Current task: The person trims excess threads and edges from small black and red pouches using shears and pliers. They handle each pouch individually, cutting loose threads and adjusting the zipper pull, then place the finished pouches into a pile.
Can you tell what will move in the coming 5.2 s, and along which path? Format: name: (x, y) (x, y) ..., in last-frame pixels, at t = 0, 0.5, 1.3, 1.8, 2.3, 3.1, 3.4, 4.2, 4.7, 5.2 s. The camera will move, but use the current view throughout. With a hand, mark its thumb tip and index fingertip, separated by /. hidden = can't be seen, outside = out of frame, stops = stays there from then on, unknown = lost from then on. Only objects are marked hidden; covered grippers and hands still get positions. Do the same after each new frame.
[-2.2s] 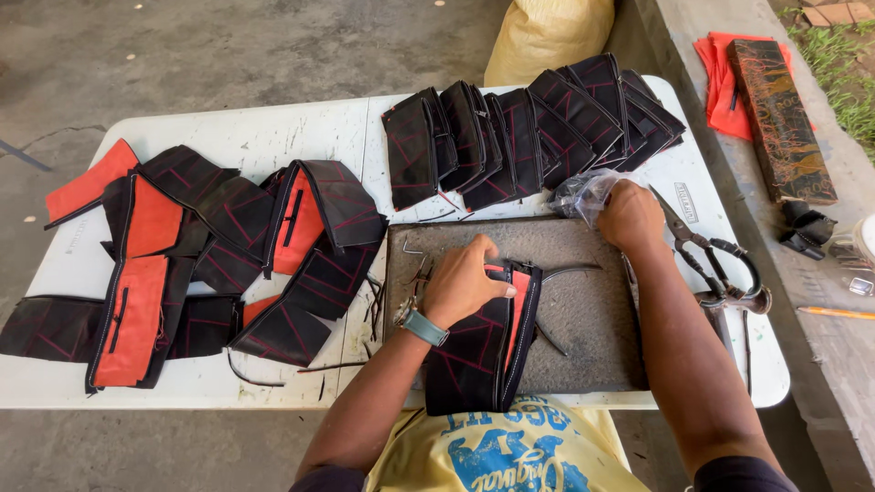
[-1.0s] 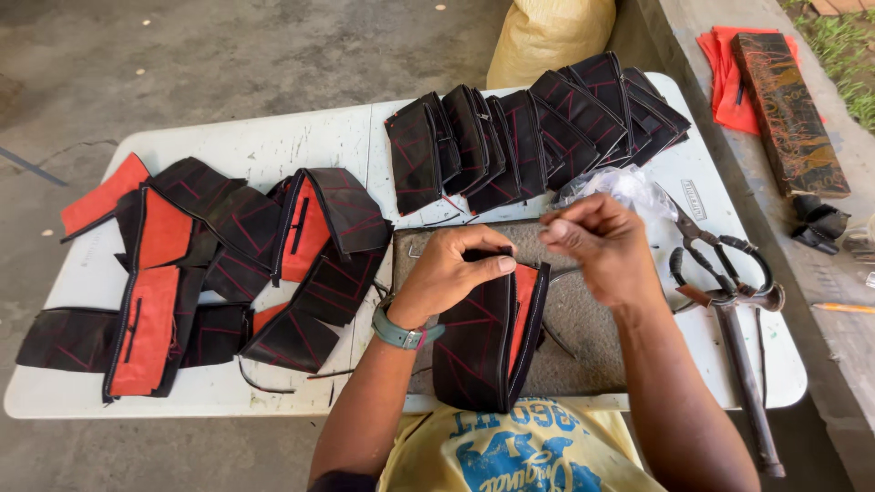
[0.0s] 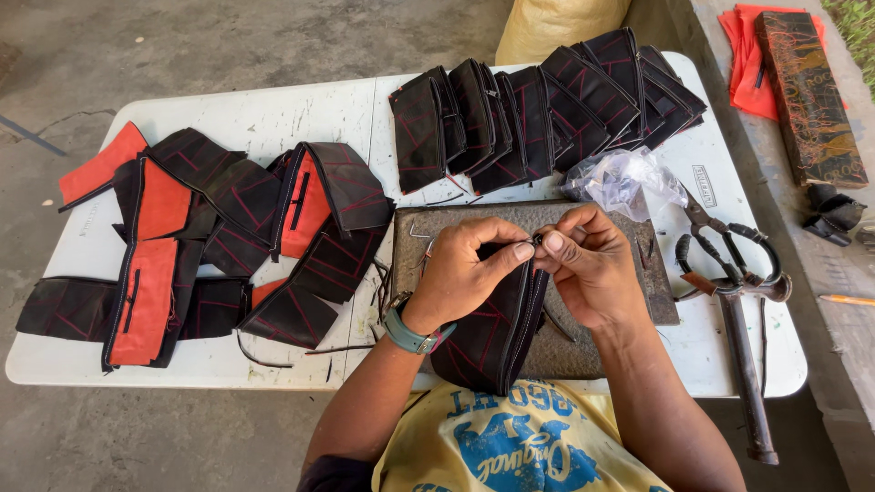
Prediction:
black zip pouch with red stitching and lining: (492, 328) (498, 329) (379, 292) (478, 391) (536, 339) (536, 343) (533, 343) (538, 350) stops
small metal zipper slider: (537, 239) (537, 242) (170, 199) (400, 232) (530, 251) (534, 254) (540, 252) (546, 265) stops
left hand: (530, 249)/(527, 243) (531, 248)/(526, 240) (169, 210)/(163, 199) (420, 213)/(426, 217) (514, 245)/(517, 246) (523, 261)/(522, 261) (527, 258)/(529, 253) (529, 270)/(533, 269) (530, 271)/(533, 264) (526, 268)/(529, 263)
right hand: (557, 235)/(563, 227) (558, 241)/(571, 234) (533, 271)/(528, 256) (581, 244)/(578, 225) (552, 257)/(528, 215) (552, 267)/(527, 234) (557, 262)/(548, 226) (563, 280)/(551, 250) (563, 274)/(556, 239) (559, 273)/(555, 244)

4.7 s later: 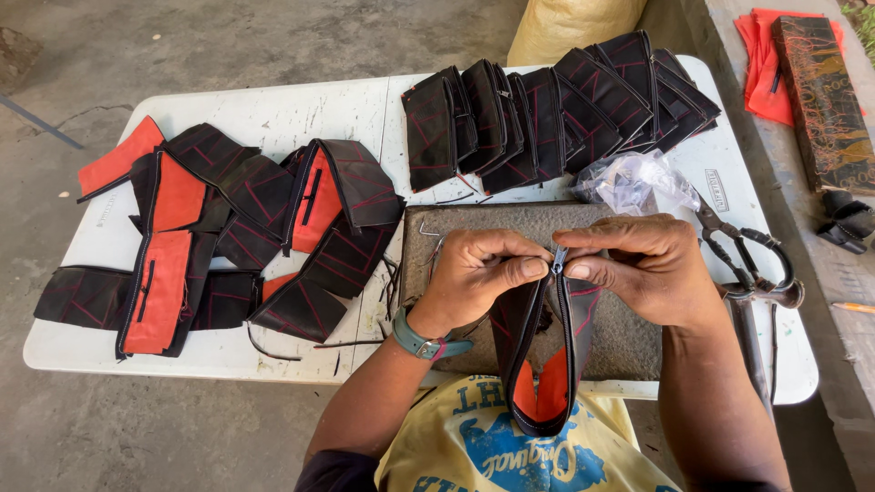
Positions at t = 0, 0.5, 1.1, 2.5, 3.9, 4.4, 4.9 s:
black zip pouch with red stitching and lining: (543, 348) (543, 349) (544, 352) (514, 271) (556, 350) (601, 291) (597, 309)
small metal zipper slider: (558, 262) (554, 262) (558, 264) (547, 277) hidden hidden hidden
left hand: (541, 268)/(544, 261) (536, 265)/(539, 260) (542, 266)/(546, 264) (494, 180)/(498, 181) (579, 251)/(583, 235) (507, 228)/(544, 222) (612, 373)/(587, 276)
right hand: (574, 272)/(567, 236) (569, 271)/(566, 242) (570, 271)/(567, 246) (565, 268)/(586, 226) (591, 263)/(592, 256) (698, 228)/(676, 241) (596, 297)/(585, 299)

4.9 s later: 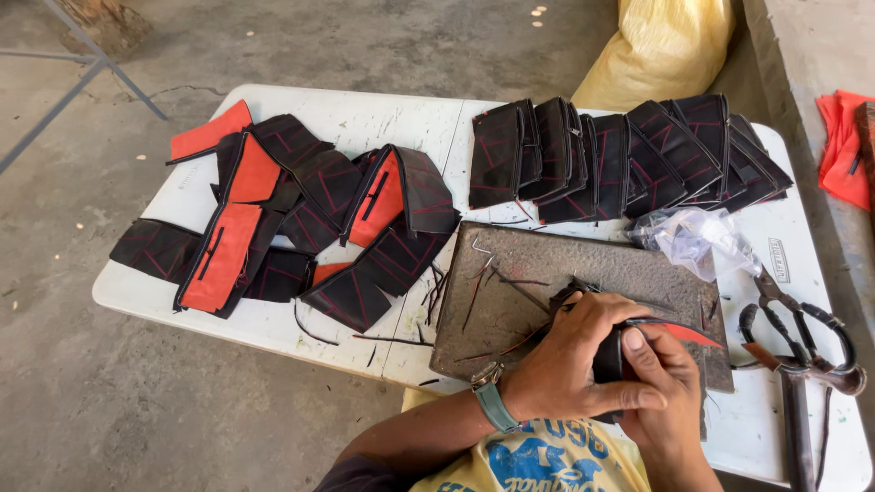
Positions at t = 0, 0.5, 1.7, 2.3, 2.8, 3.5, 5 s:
black zip pouch with red stitching and lining: (643, 348) (622, 320) (617, 315) (605, 324) (590, 371) (612, 361) (569, 228)
left hand: (659, 408)/(643, 312) (614, 349)/(608, 321) (605, 357)/(600, 336) (604, 343)/(586, 320) (606, 337)/(597, 331) (591, 318)/(589, 294) (490, 243)/(493, 228)
right hand: (638, 340)/(626, 340) (626, 338)/(630, 326) (628, 342)/(620, 341) (595, 341)/(583, 342) (604, 349)/(589, 349) (598, 328)/(610, 300) (613, 318)/(626, 277)

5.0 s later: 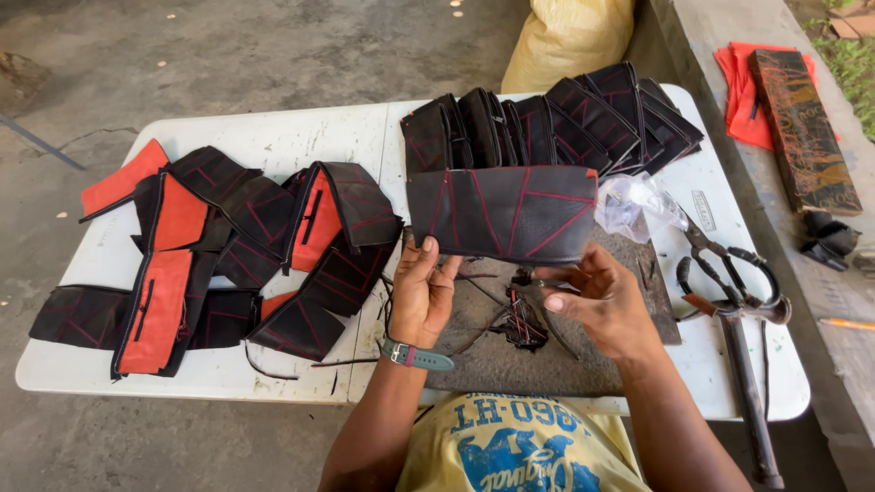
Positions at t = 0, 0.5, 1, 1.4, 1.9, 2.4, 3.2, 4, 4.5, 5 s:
black zip pouch with red stitching and lining: (502, 213) (500, 221) (489, 226) (525, 233) (542, 236) (528, 237) (490, 226) (532, 255) (529, 248) (526, 248)
left hand: (429, 241)/(431, 225) (430, 245)/(431, 226) (409, 229)/(409, 217) (469, 225)/(461, 205) (483, 230)/(479, 214) (473, 226)/(462, 222) (428, 199)/(422, 184) (511, 250)/(484, 237) (487, 241)/(475, 224) (476, 231)/(469, 225)
right hand: (555, 295)/(563, 252) (562, 253)/(565, 257) (548, 275)/(542, 265) (518, 293)/(521, 250) (524, 292)/(524, 252) (522, 297)/(520, 265) (526, 321)/(511, 284) (512, 303)/(498, 288) (514, 299)/(503, 274) (513, 301)/(505, 275)

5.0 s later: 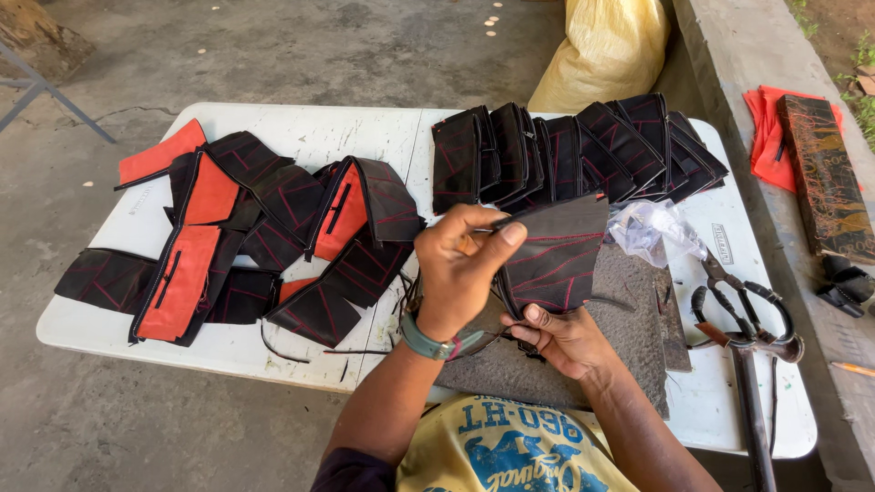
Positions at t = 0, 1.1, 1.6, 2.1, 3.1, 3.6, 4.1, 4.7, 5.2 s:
black zip pouch with red stitching and lining: (554, 256) (518, 229) (510, 226) (576, 248) (572, 244) (563, 245) (529, 225) (501, 234) (489, 272)
left hand: (513, 230)/(506, 225) (466, 216)/(464, 202) (452, 213)/(453, 205) (535, 230)/(525, 206) (533, 219)/(526, 201) (521, 216)/(518, 212) (447, 239)/(446, 230) (463, 243)/(455, 225) (469, 255)/(467, 236)
right hand: (532, 308)/(525, 284) (541, 316)/(543, 281) (555, 293)/(550, 291) (535, 304)/(535, 273) (534, 302)/(531, 282) (530, 305)/(524, 288) (603, 263)/(602, 259) (552, 290)/(560, 279) (579, 352)/(577, 326)

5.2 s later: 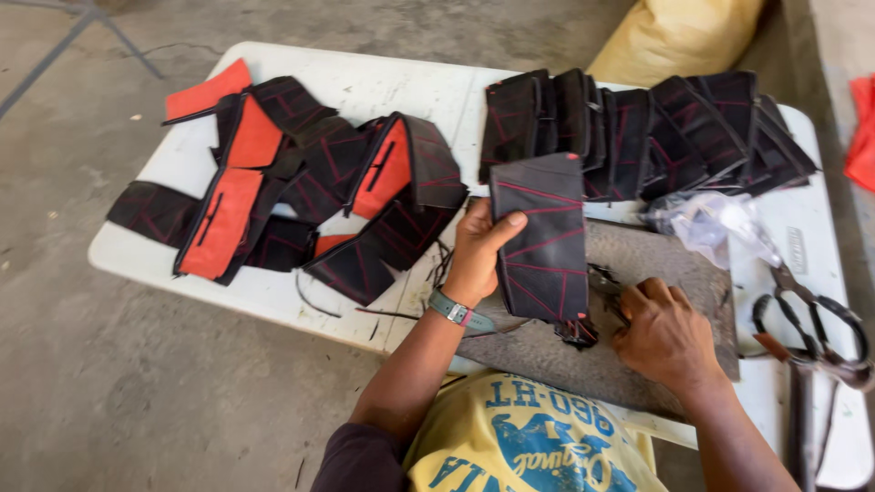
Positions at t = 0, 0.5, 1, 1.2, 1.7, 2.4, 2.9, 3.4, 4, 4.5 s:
black zip pouch with red stitching and lining: (540, 239) (541, 264) (573, 275) (572, 281) (580, 282) (591, 284) (588, 301) (572, 288) stops
metal pliers: (611, 291) (665, 280) (651, 264) (640, 267) (647, 270) (642, 275) (624, 277) (625, 266) (618, 279) (626, 267)
left hand: (521, 218)/(520, 198) (527, 254)/(524, 228) (568, 273)/(571, 243) (569, 277)/(576, 249) (571, 281)/(594, 243) (582, 287)/(611, 237) (603, 290)/(598, 253) (584, 275)/(581, 240) (586, 282)/(579, 253) (587, 283)/(589, 243)
right hand: (625, 333)/(627, 306) (663, 316)/(651, 307) (664, 299)/(672, 269) (654, 300)/(663, 270) (655, 307)/(664, 278) (636, 304)/(670, 297) (629, 298)/(662, 292) (631, 300)/(657, 278) (628, 306)/(655, 294) (632, 305)/(660, 274)

